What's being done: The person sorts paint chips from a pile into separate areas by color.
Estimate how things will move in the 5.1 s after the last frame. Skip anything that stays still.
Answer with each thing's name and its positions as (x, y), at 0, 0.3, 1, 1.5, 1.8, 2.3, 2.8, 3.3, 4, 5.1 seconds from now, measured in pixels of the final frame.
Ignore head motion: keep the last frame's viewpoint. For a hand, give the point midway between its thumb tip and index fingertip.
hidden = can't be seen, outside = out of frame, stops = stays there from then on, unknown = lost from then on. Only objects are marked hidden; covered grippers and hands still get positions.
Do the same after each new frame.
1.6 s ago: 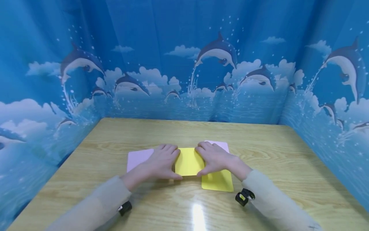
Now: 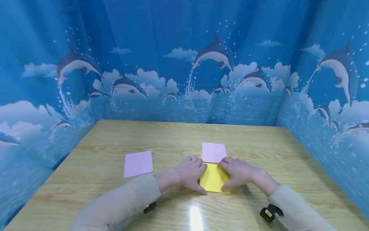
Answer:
left hand: (205, 180) (206, 180) (191, 167) (168, 160) (155, 160) (138, 161) (133, 163) (134, 165) (135, 166) (136, 167)
right hand: (219, 177) (219, 178) (214, 166) (199, 158) (188, 154) (168, 151) (150, 156) (142, 164) (142, 167) (144, 168)

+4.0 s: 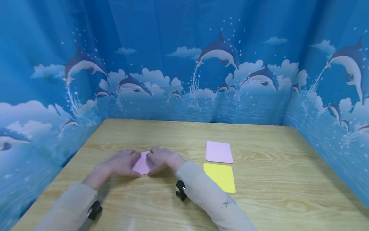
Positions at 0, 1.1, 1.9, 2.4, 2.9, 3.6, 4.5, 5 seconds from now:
pink square paint chip: (142, 163) (142, 165) (142, 164) (143, 165) (148, 163) (167, 161) (200, 151) (211, 148)
left hand: (140, 164) (140, 166) (140, 164) (142, 165) (149, 164) (164, 163) (194, 154) (205, 152)
right hand: (147, 166) (148, 166) (148, 167) (149, 166) (157, 163) (176, 161) (205, 153) (216, 150)

